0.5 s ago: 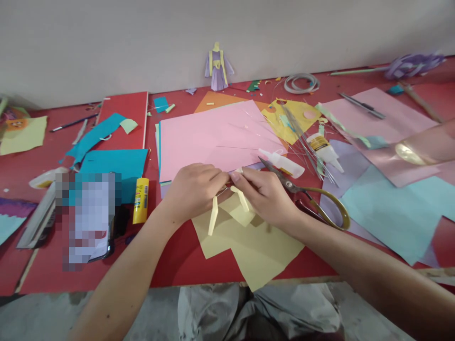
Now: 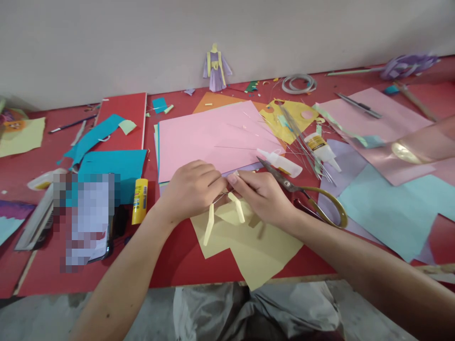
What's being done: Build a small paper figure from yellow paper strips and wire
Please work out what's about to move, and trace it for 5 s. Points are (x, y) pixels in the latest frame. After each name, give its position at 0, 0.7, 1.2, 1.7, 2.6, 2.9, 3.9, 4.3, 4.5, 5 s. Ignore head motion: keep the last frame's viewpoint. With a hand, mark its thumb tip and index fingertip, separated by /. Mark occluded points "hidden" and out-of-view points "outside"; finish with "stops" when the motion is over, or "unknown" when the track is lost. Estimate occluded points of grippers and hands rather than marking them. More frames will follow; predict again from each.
wire figure with yellow paper limbs: (221, 196) (221, 195) (216, 190) (215, 188) (210, 178) (210, 178) (222, 192) (229, 197) (230, 196) (226, 190)
small yellow paper piece: (235, 210) (237, 209) (235, 208) (236, 208) (236, 209) (239, 210) (243, 207) (254, 207) (255, 205) (252, 191)
left hand: (230, 187)/(218, 188) (236, 195)/(217, 189) (231, 187)/(223, 191) (233, 188)/(220, 192) (236, 181)/(228, 193) (237, 180)/(230, 193) (242, 198)/(232, 207) (251, 211)/(243, 215) (255, 210)/(241, 215) (247, 194)/(226, 207)
right hand: (227, 178)/(246, 196) (227, 179)/(246, 195) (230, 178)/(248, 194) (231, 178)/(251, 195) (236, 174)/(237, 196) (243, 171)/(234, 196) (256, 162)/(234, 184) (265, 161)/(235, 184) (268, 161)/(236, 184) (266, 156)/(236, 178)

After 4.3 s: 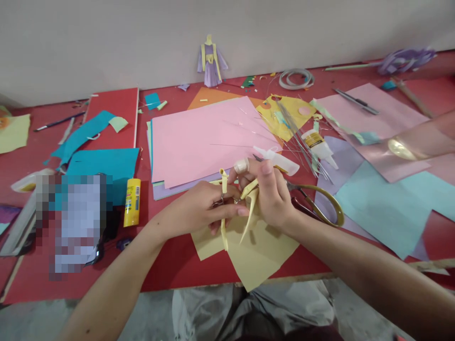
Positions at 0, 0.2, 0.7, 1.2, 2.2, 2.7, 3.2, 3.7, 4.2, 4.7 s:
wire figure with yellow paper limbs: (225, 197) (225, 196) (221, 190) (210, 179) (203, 169) (200, 166) (202, 169) (202, 169) (197, 165) (202, 163)
small yellow paper piece: (250, 208) (250, 205) (247, 191) (236, 182) (223, 184) (228, 180) (239, 174) (235, 190) (227, 186) (228, 182)
left hand: (247, 211)/(238, 215) (251, 210)/(236, 215) (243, 194)/(221, 207) (231, 174)/(213, 194) (225, 168)/(210, 185) (220, 162)/(207, 183) (225, 168)/(210, 189) (221, 164)/(208, 188) (214, 156)/(209, 178) (216, 156)/(207, 179)
right hand: (261, 160)/(230, 184) (263, 160)/(231, 184) (262, 155)/(231, 178) (258, 149)/(245, 170) (230, 167)/(242, 179) (238, 159)/(245, 174) (261, 152)/(259, 170) (250, 166)/(263, 185) (241, 166)/(256, 183) (239, 162)/(252, 180)

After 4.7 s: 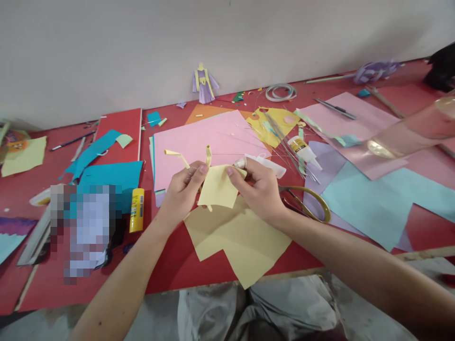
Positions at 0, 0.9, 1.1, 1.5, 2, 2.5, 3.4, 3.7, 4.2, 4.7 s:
wire figure with yellow paper limbs: (196, 171) (213, 189) (212, 188) (214, 184) (215, 182) (217, 182) (217, 179) (218, 177) (216, 173) (213, 171)
small yellow paper piece: (220, 187) (229, 182) (230, 180) (228, 181) (224, 179) (226, 183) (228, 192) (227, 193) (223, 194) (216, 196)
left hand: (208, 164)/(202, 185) (225, 190)/(214, 208) (223, 187)/(217, 205) (214, 187)/(215, 189) (207, 182)/(206, 180) (218, 184)/(204, 180) (215, 181)/(205, 179) (213, 179)/(215, 172) (214, 174)/(221, 166) (211, 167)/(216, 173)
right hand: (228, 169)/(241, 184) (228, 168)/(236, 182) (226, 170)/(234, 179) (225, 175)/(226, 174) (220, 176)/(221, 173) (226, 168)/(231, 181) (226, 166)/(240, 181) (226, 163)/(237, 179) (224, 166)/(232, 179) (220, 174)/(224, 178)

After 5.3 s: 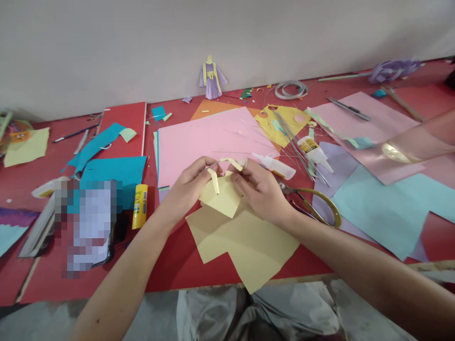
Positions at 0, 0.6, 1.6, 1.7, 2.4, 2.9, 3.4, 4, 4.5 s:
wire figure with yellow paper limbs: (218, 169) (222, 174) (224, 184) (225, 184) (221, 185) stops
small yellow paper piece: (221, 196) (229, 192) (231, 201) (232, 201) (229, 204) (229, 204) (229, 205) stops
left hand: (217, 167)/(219, 175) (223, 170)/(223, 179) (226, 186)/(223, 189) (226, 186)/(223, 189) (224, 187)/(222, 190) (225, 187)/(222, 190) (222, 189)/(220, 190) (220, 190)/(218, 192) (217, 191)/(217, 191)
right hand: (234, 176)/(232, 181) (235, 173)/(233, 176) (236, 184)/(230, 185) (235, 184)/(230, 185) (233, 189)/(232, 187) stops

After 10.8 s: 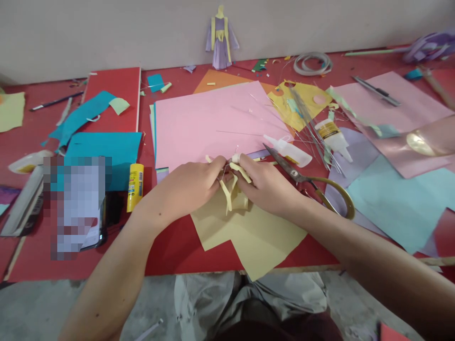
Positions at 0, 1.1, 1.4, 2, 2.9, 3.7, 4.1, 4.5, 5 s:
wire figure with yellow paper limbs: (225, 172) (226, 173) (227, 174) (234, 167) (232, 165) (229, 165) (230, 167) (233, 167) (207, 148)
small yellow paper piece: (237, 195) (237, 196) (237, 197) (247, 195) (247, 192) (242, 189) (237, 195) (238, 193) (238, 183)
left hand: (223, 175)/(221, 174) (222, 177)/(219, 173) (222, 176)/(221, 173) (232, 164)/(227, 166) (227, 162)/(225, 161) (220, 163)/(227, 151) (218, 164)/(223, 151) (225, 167)/(250, 156) (209, 127)/(230, 132)
right hand: (237, 176)/(236, 177) (237, 176)/(235, 176) (240, 177)/(237, 177) (244, 168)/(235, 168) (243, 157)/(237, 159) (243, 157)/(240, 160) (238, 172)/(226, 165) (244, 171)/(231, 170) (249, 157)/(237, 155)

